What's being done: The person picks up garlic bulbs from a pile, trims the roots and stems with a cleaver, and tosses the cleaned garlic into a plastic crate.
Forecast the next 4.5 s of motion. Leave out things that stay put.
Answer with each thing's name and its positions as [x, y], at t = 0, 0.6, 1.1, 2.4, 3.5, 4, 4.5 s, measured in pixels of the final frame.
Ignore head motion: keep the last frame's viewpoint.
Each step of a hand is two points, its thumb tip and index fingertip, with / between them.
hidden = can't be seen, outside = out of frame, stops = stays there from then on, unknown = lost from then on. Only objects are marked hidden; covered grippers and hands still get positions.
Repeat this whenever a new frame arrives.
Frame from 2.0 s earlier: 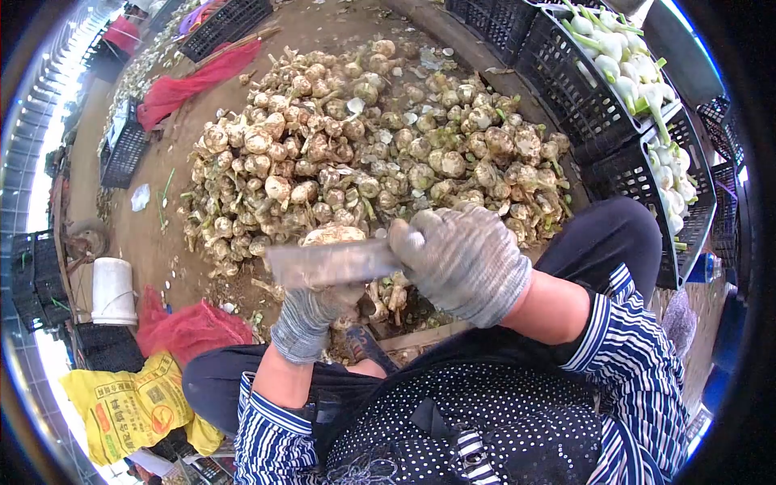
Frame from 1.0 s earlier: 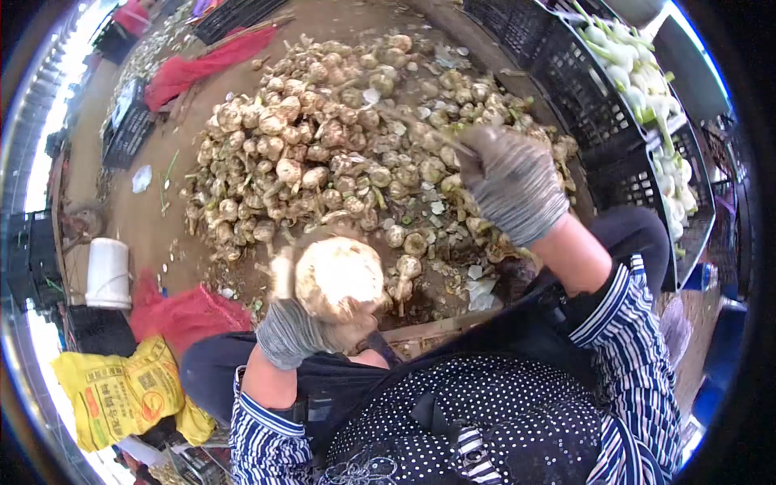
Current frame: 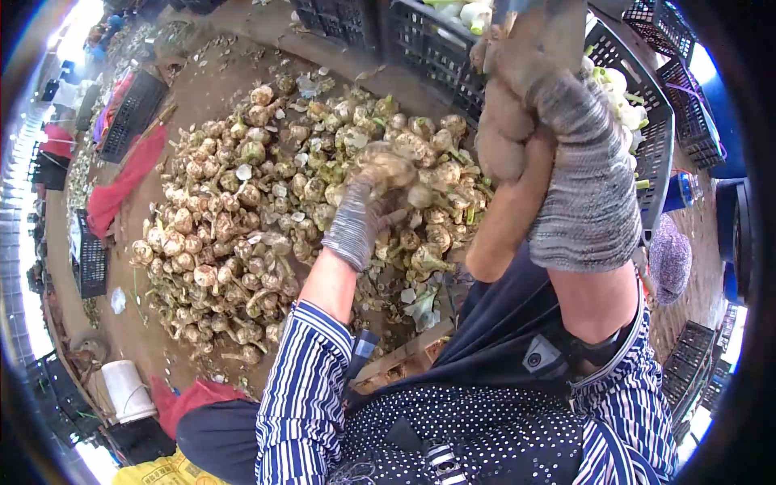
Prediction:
steel cleaver with wooden handle: [540, 109] [369, 261] [245, 241] [233, 359] [257, 207] [275, 200] [251, 217]
garlic bulb: hidden [336, 294] [276, 295] [239, 327] [247, 335] hidden hidden
left hand: [376, 169]/[379, 165] [341, 298]/[328, 282] [260, 270]/[275, 268] [273, 352]/[258, 322] [230, 325]/[248, 314] [348, 320]/[319, 299] [330, 323]/[302, 311]
right hand: [531, 79]/[510, 89] [290, 215]/[302, 206] [281, 256]/[286, 245] [283, 347]/[264, 326] [260, 243]/[266, 223] [308, 225]/[305, 206] [294, 242]/[302, 225]

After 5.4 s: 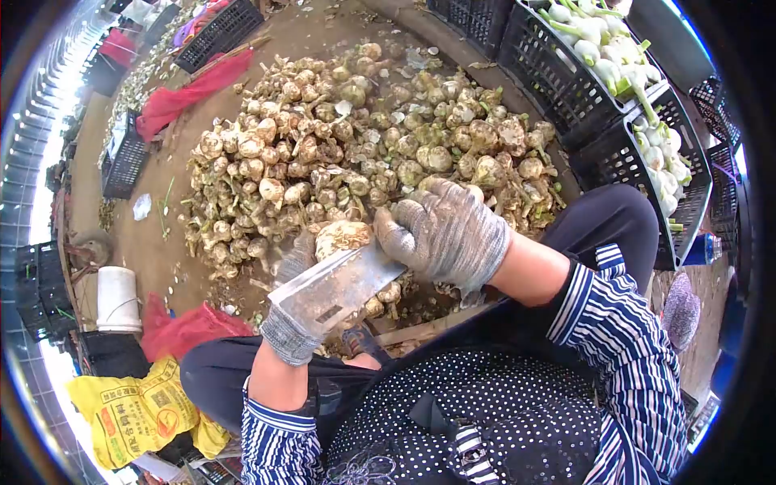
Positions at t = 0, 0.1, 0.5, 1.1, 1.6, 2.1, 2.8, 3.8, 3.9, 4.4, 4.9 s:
steel cleaver with wooden handle: [346, 284] [366, 195] [358, 160] [357, 196] [635, 169] [645, 185] [564, 184] [384, 193] [384, 187] [350, 216] [325, 274]
garlic bulb: hidden hidden [294, 290] [297, 289] [414, 241] hidden hidden hidden hidden hidden hidden
garlic bulb: [342, 240] [340, 272] [282, 251] [252, 236] [410, 206] [510, 169] hidden hidden hidden hidden hidden
garlic bulb: hidden hidden hidden hidden hidden hidden [392, 257] [281, 217] [306, 199] [358, 238] [324, 238]
left hand: [314, 246]/[335, 223] [348, 299]/[340, 240] [286, 275]/[290, 232] [253, 262]/[267, 215] [409, 198]/[416, 198] [488, 168]/[479, 163] [391, 265]/[385, 246] [282, 216]/[266, 199] [289, 210]/[275, 198] [372, 267]/[369, 220] [361, 271]/[350, 238]
right hand: [405, 241]/[388, 218] [418, 199]/[411, 185] [386, 195]/[394, 190] [401, 227]/[396, 223] [645, 97]/[641, 99] [621, 124]/[616, 125] [481, 137]/[484, 134] [415, 227]/[417, 216] [401, 223]/[402, 215] [397, 235]/[395, 222] [386, 254]/[373, 229]

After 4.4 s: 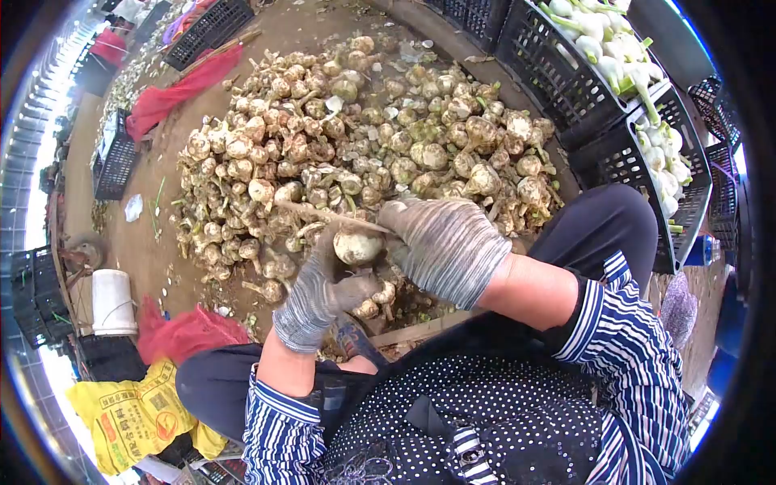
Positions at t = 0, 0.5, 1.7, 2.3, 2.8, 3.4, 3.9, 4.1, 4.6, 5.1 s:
steel cleaver with wooden handle: [349, 221] [325, 282] [407, 111] [374, 128] [369, 164] [308, 227] [306, 301] [316, 304] [372, 121] [640, 163]
garlic bulb: [358, 244] [322, 245] hidden [330, 267] [322, 281] [311, 300] [319, 328] [324, 343] [391, 274] [440, 221]
garlic bulb: hidden hidden hidden [338, 225] [293, 298] [300, 249] [311, 255] [309, 262] [293, 284] [445, 189]
left hand: [373, 274]/[369, 224] [362, 279]/[350, 245] [376, 314]/[367, 292] [344, 249]/[341, 212] [303, 350]/[273, 249] [310, 253]/[309, 218] [324, 278]/[335, 238] [307, 279]/[330, 246] [322, 313]/[295, 248] [438, 171]/[449, 182]
right hand: [399, 240]/[396, 226] [387, 260]/[374, 235] [441, 152]/[440, 131] [418, 162]/[426, 160] [424, 198]/[430, 185] [373, 240]/[371, 227] [380, 288]/[367, 258] [380, 272]/[364, 243] [426, 147]/[431, 141] [663, 93]/[652, 94]

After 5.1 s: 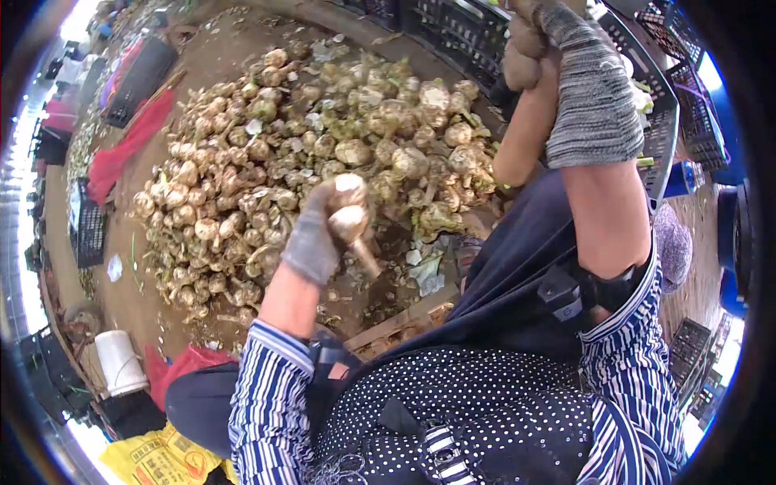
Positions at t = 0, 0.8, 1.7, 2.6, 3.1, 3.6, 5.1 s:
steel cleaver with wooden handle: [533, 97] [432, 142] [259, 221] [213, 304] [227, 357] [230, 205] [206, 132]
garlic bulb: hidden [324, 262] [201, 298] [231, 303] [220, 314] [229, 332] hidden
left hand: [329, 177]/[354, 180] [336, 267]/[313, 243] [203, 299]/[183, 283] [276, 328]/[255, 272] [257, 341]/[237, 303] [228, 329]/[231, 300] [247, 299]/[241, 301]
right hand: outside/[524, 4] [343, 68]/[347, 68] [303, 242]/[303, 226] [265, 303]/[259, 282] [271, 330]/[253, 307] [282, 203]/[279, 194] [205, 142]/[210, 132]

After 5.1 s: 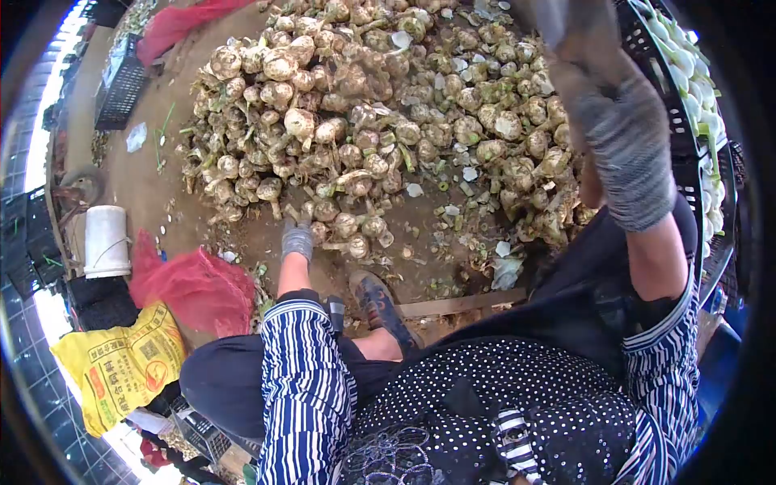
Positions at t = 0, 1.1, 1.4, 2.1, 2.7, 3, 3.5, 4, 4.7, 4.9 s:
steel cleaver with wooden handle: [580, 42] [455, 141] [425, 151] [396, 321] [403, 323] [409, 318] [687, 148] [678, 188] [618, 169] [542, 56]
garlic bulb: hidden [387, 164] [419, 212] [383, 250] [369, 260] [396, 252] [437, 189] hidden hidden hidden
garlic bulb: hidden hidden hidden hidden hidden hidden hidden hidden [390, 225] [391, 209]
left hand: [304, 215]/[292, 214] [347, 200]/[319, 167] [452, 276]/[434, 204] [345, 247]/[379, 216] [348, 226]/[390, 214] [348, 232]/[390, 213] [430, 174]/[442, 180] [460, 153]/[450, 146] [403, 225]/[377, 210] [397, 187]/[396, 192]
right hand: [588, 54]/[565, 40] [472, 203]/[468, 179] [480, 206]/[475, 181] [469, 278]/[456, 240] [485, 265]/[472, 230] [484, 264]/[472, 226] [701, 101]/[693, 93] [705, 137]/[702, 133] [614, 108]/[608, 103] [555, 113]/[546, 112]

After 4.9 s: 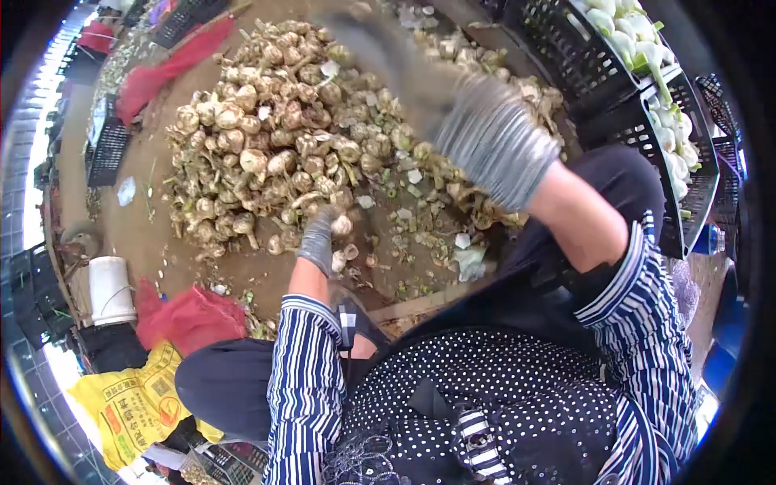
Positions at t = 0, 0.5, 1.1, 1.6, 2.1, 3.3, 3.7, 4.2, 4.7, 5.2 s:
steel cleaver with wooden handle: [386, 55] [349, 169] [348, 162] [344, 159] [348, 143] [337, 198] [356, 90] [360, 113] [330, 152] [309, 295]
garlic bulb: [341, 226] [246, 190] [266, 209] [333, 202] [340, 193] [311, 248] [277, 223] [309, 234] [341, 244] hidden
garlic bulb: hidden hidden hidden hidden hidden hidden hidden hidden [336, 200] [309, 231]
left hand: [341, 205]/[345, 209] [261, 211]/[260, 207] [263, 215]/[242, 202] [293, 214]/[300, 196] [324, 230]/[322, 188] [336, 272]/[319, 227] [257, 212]/[280, 212] [339, 273]/[333, 243] [350, 219]/[339, 198] [352, 270]/[342, 231]
right hand: [414, 100]/[407, 103] [410, 187]/[405, 180] [388, 199]/[397, 188] [369, 210]/[366, 195] [383, 195]/[387, 174] [393, 189]/[385, 177] [395, 131]/[402, 113] [409, 149]/[410, 121] [399, 169]/[401, 153] [384, 258]/[373, 232]

